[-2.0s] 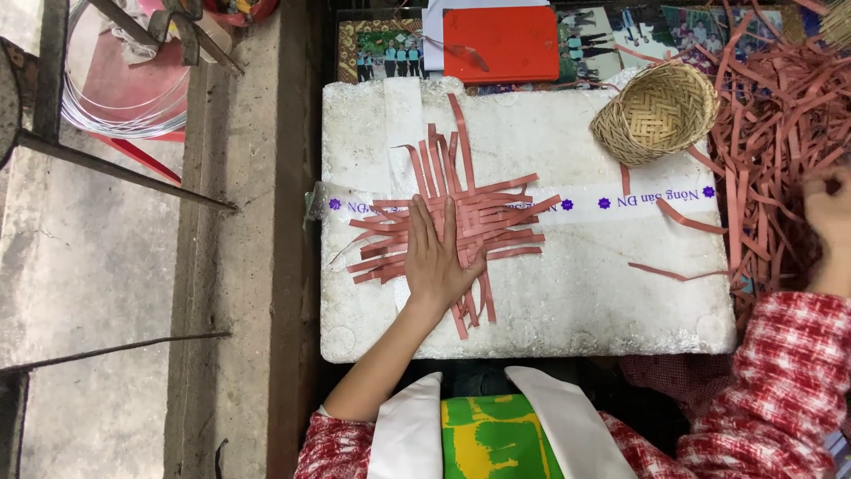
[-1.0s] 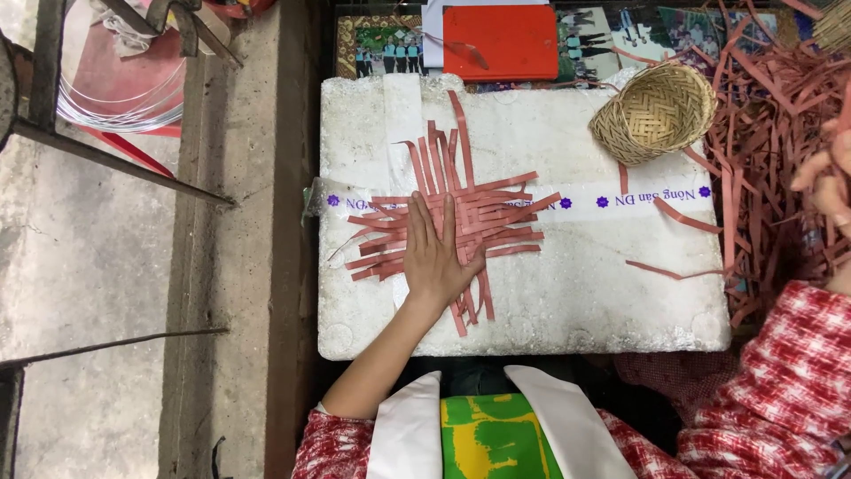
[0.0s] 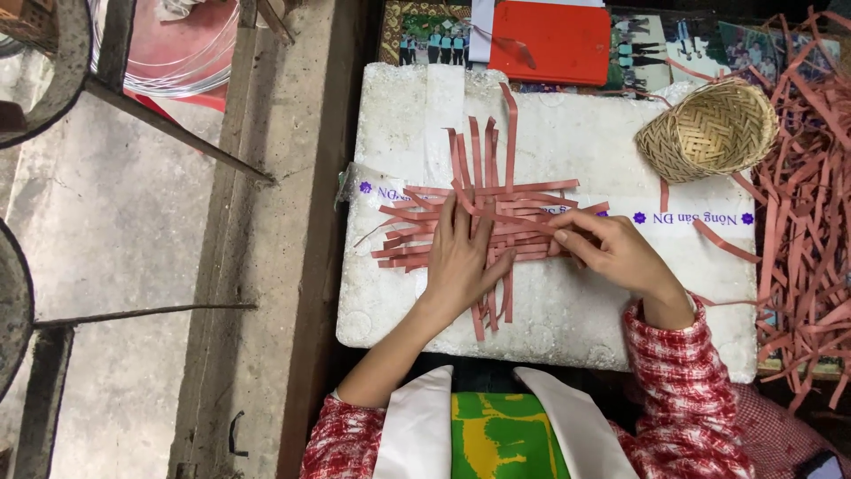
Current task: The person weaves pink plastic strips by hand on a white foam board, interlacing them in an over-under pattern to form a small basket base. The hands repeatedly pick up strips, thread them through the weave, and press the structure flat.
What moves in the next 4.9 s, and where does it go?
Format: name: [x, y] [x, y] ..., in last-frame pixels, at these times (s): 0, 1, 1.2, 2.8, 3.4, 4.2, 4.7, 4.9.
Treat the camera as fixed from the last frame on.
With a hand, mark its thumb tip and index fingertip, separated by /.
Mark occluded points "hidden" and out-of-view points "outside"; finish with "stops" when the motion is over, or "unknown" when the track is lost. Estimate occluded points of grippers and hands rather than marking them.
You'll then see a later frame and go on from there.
long pink plastic strip: [521, 222] [503, 217] [781, 39] hidden [454, 90] [466, 213] [455, 201] [440, 211]
left hand: [512, 250]/[490, 208] [460, 241]/[442, 200] [572, 285]/[582, 267] [673, 371]/[737, 412] [690, 377]/[753, 432] [433, 190]/[436, 165] [432, 196]/[429, 158] [476, 214]/[484, 208]
right hand: [558, 233]/[542, 233] [581, 271]/[561, 255] [776, 70]/[720, 85] unknown

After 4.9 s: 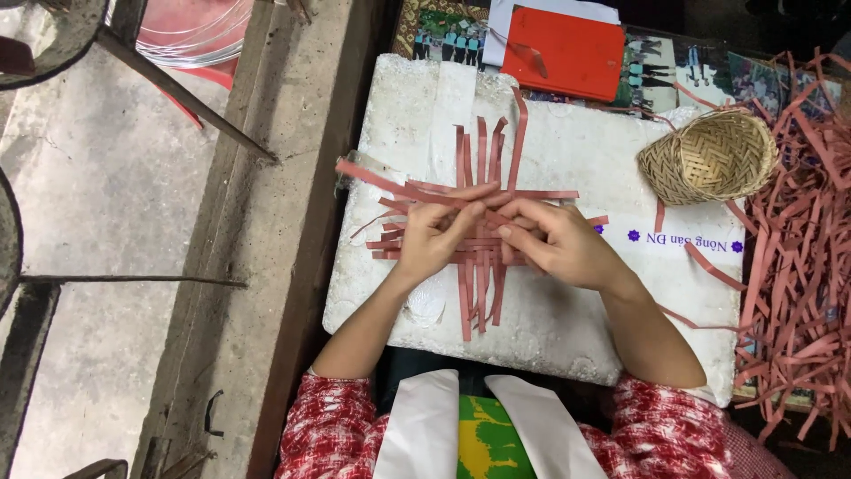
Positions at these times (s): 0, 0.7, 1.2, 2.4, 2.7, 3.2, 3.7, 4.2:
long pink plastic strip: [449, 201] [449, 194] [487, 142] [550, 101] [638, 86] [553, 110] [521, 122] [525, 115]
left hand: [485, 207]/[494, 202] [462, 186]/[475, 167] [497, 202]/[491, 167] [486, 204]/[479, 184] [486, 204]/[480, 190] [480, 194]/[473, 172] [470, 191]/[439, 150] [471, 191]/[437, 153]
right hand: [504, 231]/[490, 233] [533, 196]/[508, 191] [556, 170]/[544, 167] [542, 165]/[536, 159] [606, 146]/[602, 136] [550, 155]/[542, 149] [523, 161]/[516, 156] [521, 165]/[515, 161]

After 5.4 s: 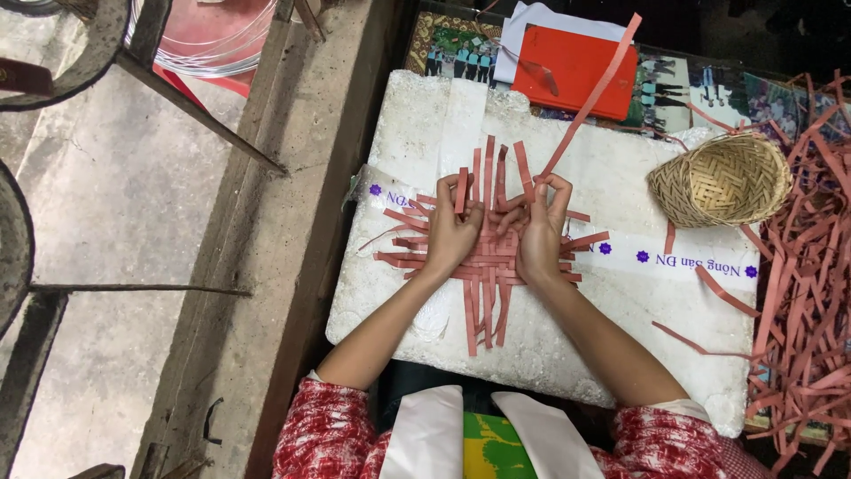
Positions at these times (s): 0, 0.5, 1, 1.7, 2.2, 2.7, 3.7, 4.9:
long pink plastic strip: [572, 133] [550, 138] [513, 141] [520, 145] [513, 145] [514, 146] [522, 146] [514, 146]
left hand: [477, 210]/[465, 183] [481, 211]/[464, 180] [480, 212]/[466, 181] [489, 210]/[467, 177] [493, 209]/[475, 177] [486, 203]/[474, 174] [483, 214]/[468, 191] [505, 206]/[483, 182]
right hand: [545, 185]/[538, 179] [540, 185]/[531, 180] [520, 181]/[510, 181] [521, 175]/[515, 181] [516, 176]/[513, 181] [517, 177]/[514, 181] [525, 182]/[517, 184] [516, 187]/[510, 185]

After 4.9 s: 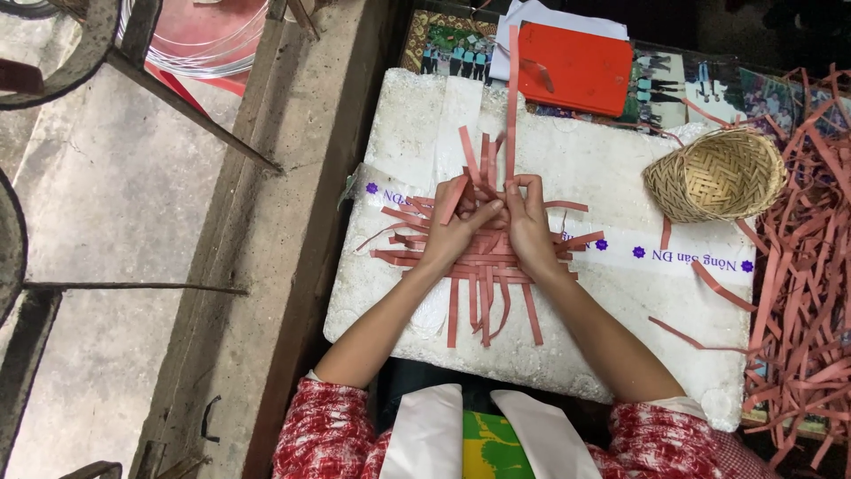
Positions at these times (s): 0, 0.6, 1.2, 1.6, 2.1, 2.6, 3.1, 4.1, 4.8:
long pink plastic strip: [511, 144] [504, 147] [505, 167] [519, 191] [502, 196] [499, 203] [499, 204] hidden hidden
left hand: [503, 204]/[480, 179] [502, 206]/[494, 196] [495, 202]/[486, 194] [496, 199]/[484, 186] [487, 207]/[467, 167] [484, 209]/[472, 171] [483, 207]/[468, 169] [456, 207]/[458, 192] [479, 213]/[474, 211]
right hand: [514, 184]/[508, 182] [513, 186]/[506, 183] [547, 182]/[536, 184] [540, 198]/[537, 197] [525, 197]/[521, 197] [513, 202]/[510, 193] [493, 238]/[507, 206] [490, 239]/[500, 208] [491, 239]/[497, 211]

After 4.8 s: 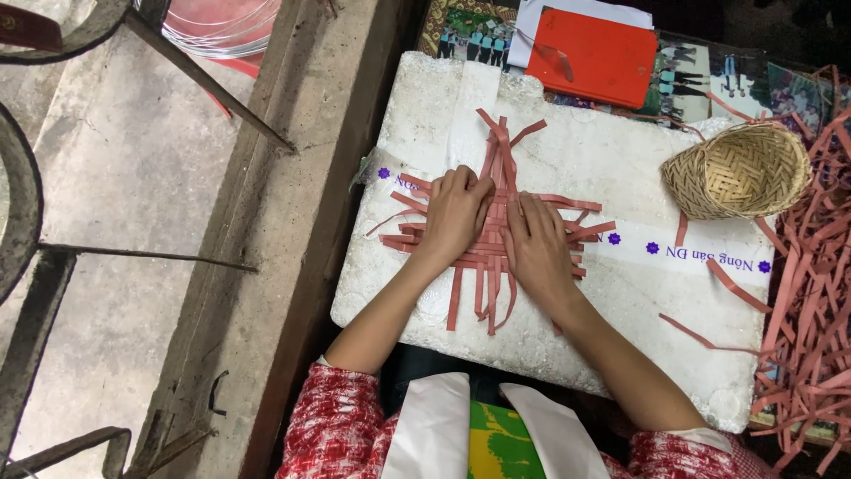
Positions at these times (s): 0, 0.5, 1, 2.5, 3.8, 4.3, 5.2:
left hand: [490, 201]/[485, 199] [486, 206]/[485, 204] [488, 197]/[482, 177] [502, 157]/[496, 147] [435, 222]/[415, 202] [411, 248]/[408, 237] [513, 252]/[518, 227]
right hand: [501, 228]/[509, 200] [502, 228]/[506, 203] [502, 227]/[510, 199] [498, 293]/[519, 300] [570, 238]/[584, 234] [558, 247]/[563, 236] [521, 265]/[525, 259]

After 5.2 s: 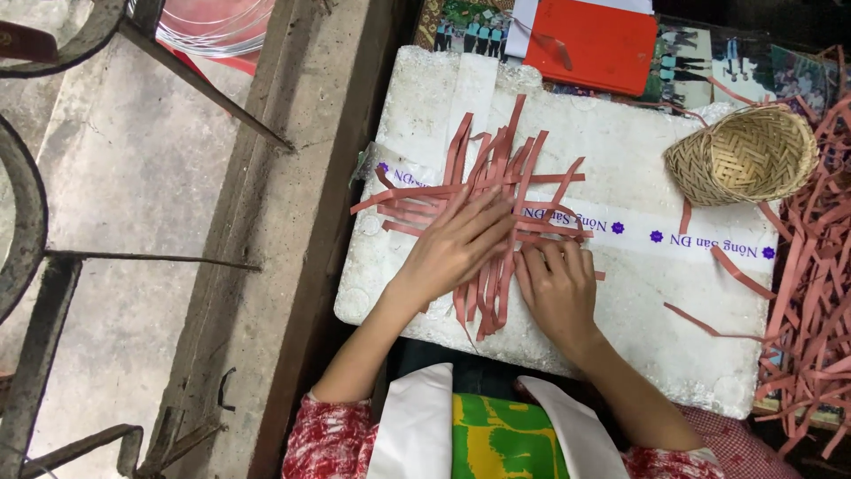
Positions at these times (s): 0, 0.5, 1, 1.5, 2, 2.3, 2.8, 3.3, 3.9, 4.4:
left hand: [510, 244]/[515, 219] [509, 243]/[521, 208] [508, 241]/[521, 204] [508, 241]/[520, 201] [508, 242]/[514, 193] [509, 241]/[512, 191] [511, 244]/[513, 191] [511, 241]/[524, 210] stops
right hand: [520, 256]/[524, 250] [511, 255]/[519, 248] [505, 260]/[518, 248] [502, 262]/[503, 254] [507, 261]/[514, 248] [507, 262]/[526, 239] [513, 269]/[510, 261] [514, 279]/[502, 269] [517, 283]/[501, 277] [511, 288]/[498, 278]

